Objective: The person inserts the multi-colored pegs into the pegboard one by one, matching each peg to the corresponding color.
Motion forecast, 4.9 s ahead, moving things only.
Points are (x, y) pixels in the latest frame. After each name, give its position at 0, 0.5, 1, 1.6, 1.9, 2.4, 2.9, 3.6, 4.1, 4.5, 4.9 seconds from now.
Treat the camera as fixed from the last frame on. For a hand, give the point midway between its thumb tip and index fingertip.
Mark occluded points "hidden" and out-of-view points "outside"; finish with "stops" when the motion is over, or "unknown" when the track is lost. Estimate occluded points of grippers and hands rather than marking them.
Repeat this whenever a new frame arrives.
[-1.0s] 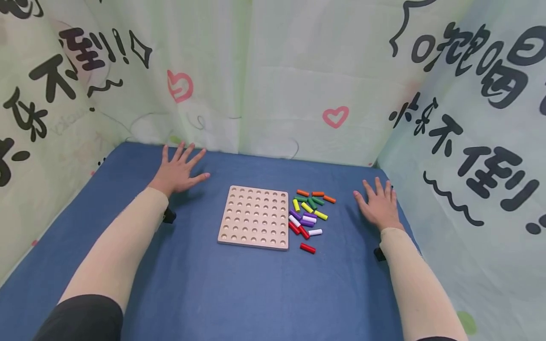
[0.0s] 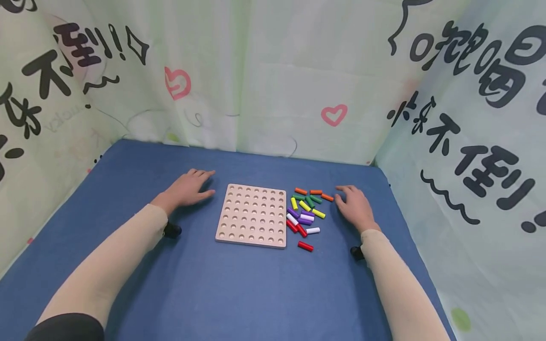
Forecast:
orange peg: (328, 197) (328, 197) (326, 199) (325, 199) (325, 198) (321, 190) (312, 188) (290, 189) (283, 191) stops
left hand: (223, 181) (232, 196) (237, 209) stops
right hand: (341, 192) (333, 197) (330, 196) (330, 199) (330, 196) (325, 190) (319, 186) (300, 188) (295, 189) stops

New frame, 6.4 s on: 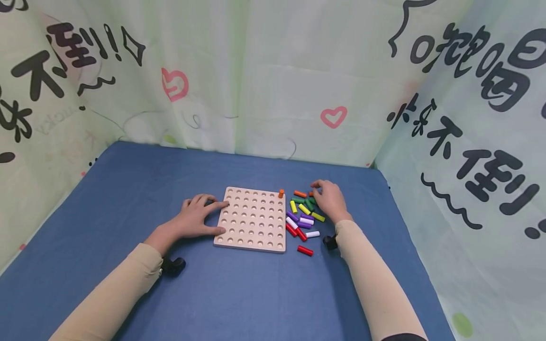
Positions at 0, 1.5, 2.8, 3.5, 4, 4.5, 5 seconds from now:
orange peg: hidden (317, 195) (297, 183) (278, 188) (274, 191) stops
right hand: (318, 188) (323, 194) (302, 185) (288, 182) (283, 186) (282, 188) (278, 191)

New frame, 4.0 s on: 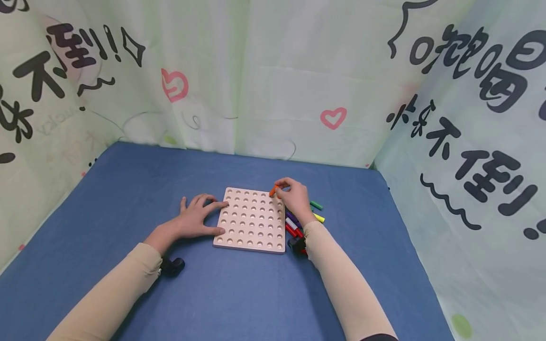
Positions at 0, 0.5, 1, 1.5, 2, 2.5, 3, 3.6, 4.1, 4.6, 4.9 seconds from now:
right hand: (283, 186) (281, 189) (278, 192) (281, 187) (299, 184) (309, 192) (310, 194) (310, 190) (310, 185) (307, 184) (304, 183)

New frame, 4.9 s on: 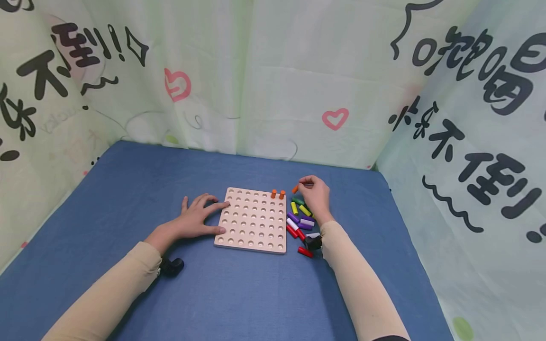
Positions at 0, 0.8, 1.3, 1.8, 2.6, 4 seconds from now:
orange peg: (296, 189) (283, 184) (271, 185) (267, 191) stops
right hand: (306, 183) (294, 180) (284, 182) (279, 186) (276, 189) (276, 193)

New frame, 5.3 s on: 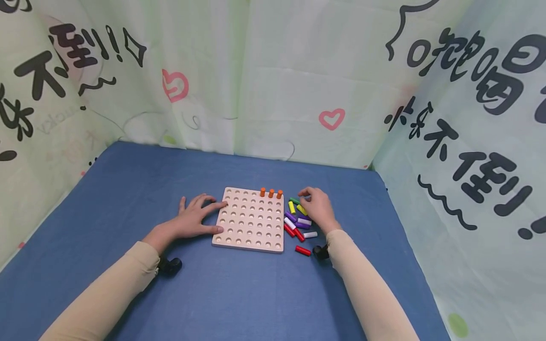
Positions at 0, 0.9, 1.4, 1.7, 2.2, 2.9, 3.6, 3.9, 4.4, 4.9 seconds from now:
green peg: hidden (307, 204) (309, 202) (305, 200) (301, 195) (285, 198) (280, 201) stops
right hand: (306, 197) (314, 202) (314, 201) (311, 200) (306, 197) (297, 194) (292, 196) stops

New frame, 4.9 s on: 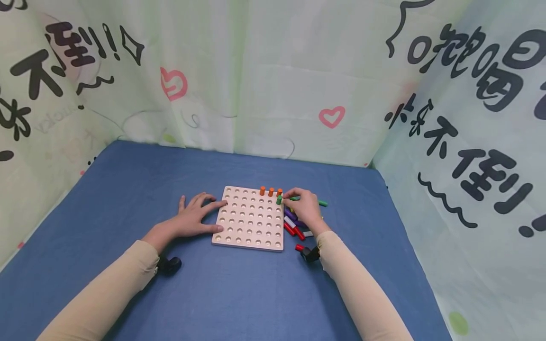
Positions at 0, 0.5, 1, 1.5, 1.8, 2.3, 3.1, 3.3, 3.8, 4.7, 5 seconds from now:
green peg: hidden hidden (293, 198) (298, 186) (299, 185) (304, 193) (304, 193) (303, 193) (298, 191) (276, 195) (271, 196)
right hand: (290, 198) (296, 199) (302, 199) (305, 194) (305, 191) (311, 196) (307, 193) (308, 194) (302, 193) (287, 190) (283, 192)

